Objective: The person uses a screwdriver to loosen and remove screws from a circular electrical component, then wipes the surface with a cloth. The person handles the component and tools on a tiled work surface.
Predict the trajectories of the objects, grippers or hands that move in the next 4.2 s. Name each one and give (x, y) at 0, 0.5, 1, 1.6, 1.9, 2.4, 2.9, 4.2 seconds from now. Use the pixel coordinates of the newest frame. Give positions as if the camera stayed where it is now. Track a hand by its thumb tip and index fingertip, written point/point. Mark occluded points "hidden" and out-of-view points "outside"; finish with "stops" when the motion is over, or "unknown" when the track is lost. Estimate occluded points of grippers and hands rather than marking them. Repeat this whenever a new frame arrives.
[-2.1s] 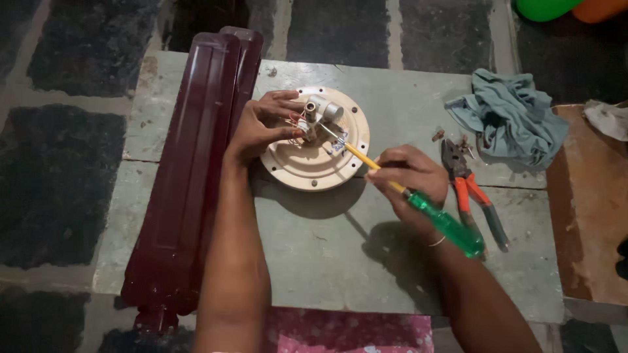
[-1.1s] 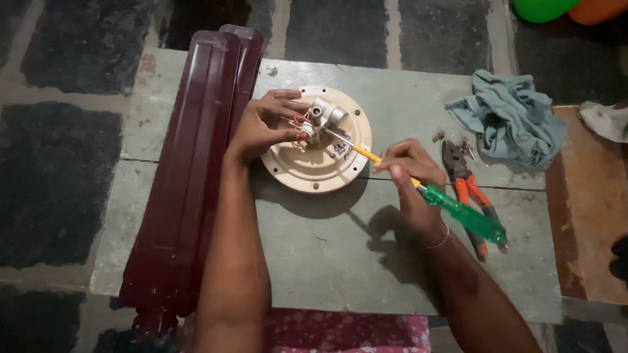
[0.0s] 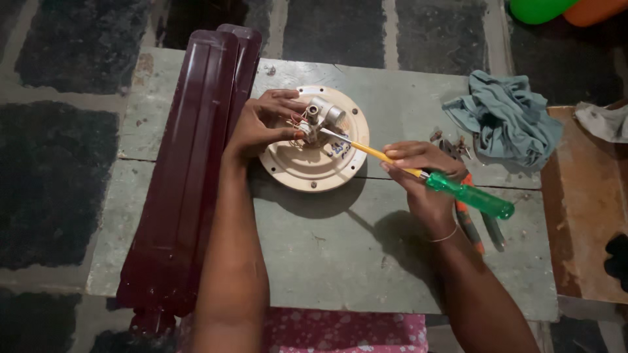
green-handled screwdriver with yellow shaft: (416, 173) (398, 197) (403, 169) (358, 175) (350, 156) (418, 226) (414, 221) (421, 205)
right hand: (388, 168)/(396, 166) (395, 163)/(387, 185) (396, 170)/(431, 111) (358, 178)/(347, 148) (369, 186)/(354, 154) (355, 186)/(348, 150) (356, 178)/(346, 142) (358, 174)/(341, 143)

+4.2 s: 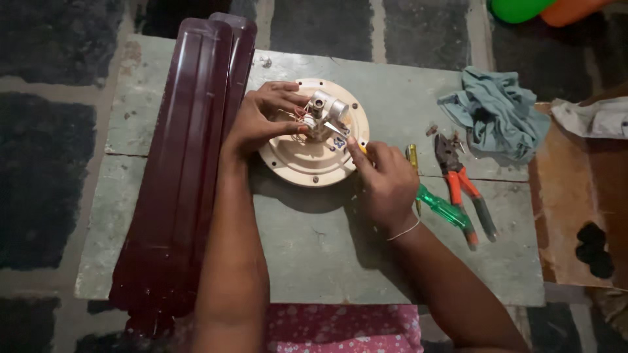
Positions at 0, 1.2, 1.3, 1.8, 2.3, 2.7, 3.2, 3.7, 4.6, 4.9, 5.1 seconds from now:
green-handled screwdriver with yellow shaft: (424, 195) (410, 195) (408, 194) (411, 191) (412, 184) (418, 188) (416, 195) (414, 194) stops
right hand: (361, 166)/(347, 135) (348, 158)/(343, 134) (347, 151)/(344, 131) (348, 161)/(344, 136) (347, 153)/(344, 139) (349, 151)/(353, 126) (355, 159)/(347, 127) (352, 159)/(345, 129) stops

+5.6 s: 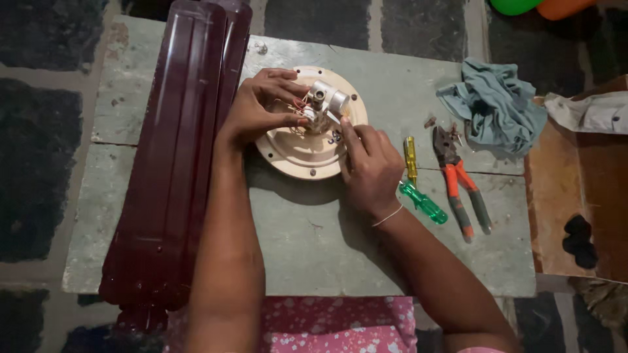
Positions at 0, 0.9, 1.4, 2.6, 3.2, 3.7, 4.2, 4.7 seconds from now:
green-handled screwdriver with yellow shaft: (406, 187) (404, 188) (408, 177) (407, 130) (378, 133) (394, 180) (382, 184) (391, 178)
left hand: (303, 127)/(301, 104) (302, 128)/(300, 105) (302, 128)/(300, 106) (271, 73)/(285, 63) (218, 49)/(243, 33) (243, 49)/(263, 38) (297, 106)/(302, 80) (297, 110)/(298, 93)
right hand: (345, 149)/(343, 117) (346, 150)/(339, 121) (342, 148)/(339, 120) (394, 132)/(418, 103) (380, 126)/(399, 91) (377, 146)/(366, 138) (361, 151)/(356, 147) (367, 147)/(361, 144)

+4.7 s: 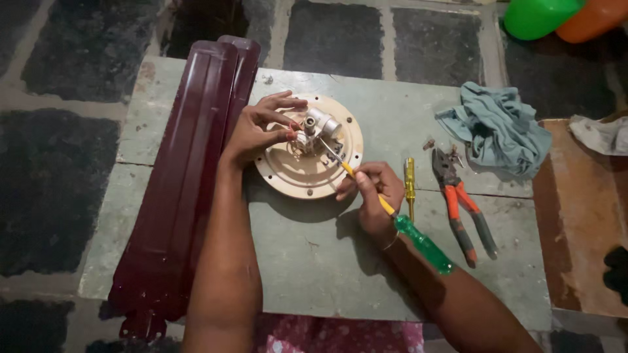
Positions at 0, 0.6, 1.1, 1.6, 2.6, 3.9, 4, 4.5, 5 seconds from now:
green-handled screwdriver with yellow shaft: (386, 205) (396, 192) (394, 192) (395, 191) (382, 203) (398, 182) (399, 179) (403, 175) (403, 175)
right hand: (361, 175)/(356, 172) (371, 164)/(363, 163) (370, 164)/(362, 163) (371, 162)/(362, 163) (353, 172)/(354, 161) (358, 170)/(357, 162) (358, 168)/(360, 161) (366, 155)/(356, 154) (364, 155)/(361, 153)

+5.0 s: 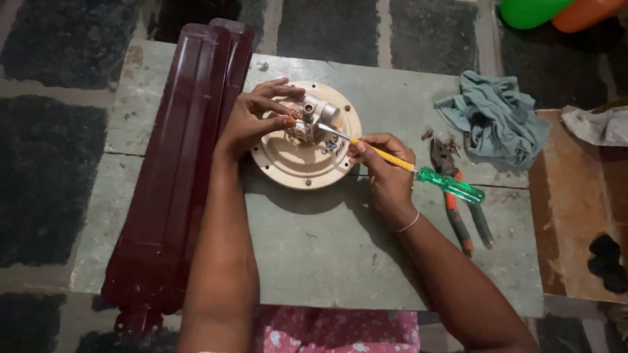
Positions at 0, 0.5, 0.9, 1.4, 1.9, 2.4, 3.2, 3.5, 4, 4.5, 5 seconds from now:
green-handled screwdriver with yellow shaft: (402, 164) (394, 180) (387, 193) (390, 188) (394, 182) (394, 185) (471, 140) (413, 132) (408, 140) stops
right hand: (363, 144)/(360, 141) (351, 159)/(353, 152) (349, 171)/(346, 171) (353, 156)/(357, 145) (352, 162)/(353, 154) (350, 159)/(359, 167) (443, 105)/(433, 134) (414, 126)/(420, 134) (408, 141)/(417, 145) (324, 126)/(320, 115) (317, 133)/(317, 122)

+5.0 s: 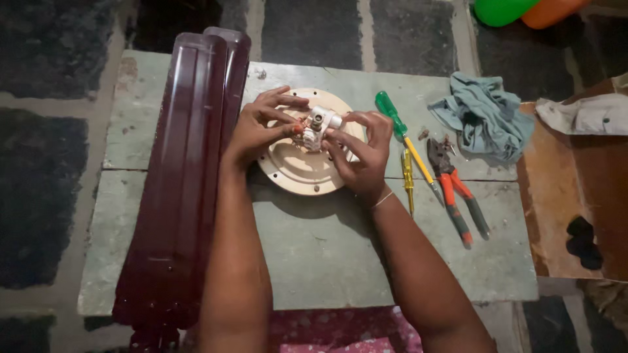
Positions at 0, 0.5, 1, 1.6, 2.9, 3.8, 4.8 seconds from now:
white fan capacitor with terminal bracket: (326, 120) (326, 119) (328, 119) (328, 123) (335, 127) (338, 113) (281, 157)
left hand: (301, 135)/(302, 120) (302, 138)/(302, 123) (303, 136)/(301, 121) (298, 130)/(299, 117) (296, 117)/(300, 108) (301, 133)/(304, 100) (296, 126)/(298, 114)
right hand: (327, 141)/(329, 131) (327, 142)/(328, 132) (327, 143)/(330, 132) (337, 140)/(346, 134) (333, 151)/(349, 117) (343, 130)/(349, 119) (304, 189)/(296, 182)

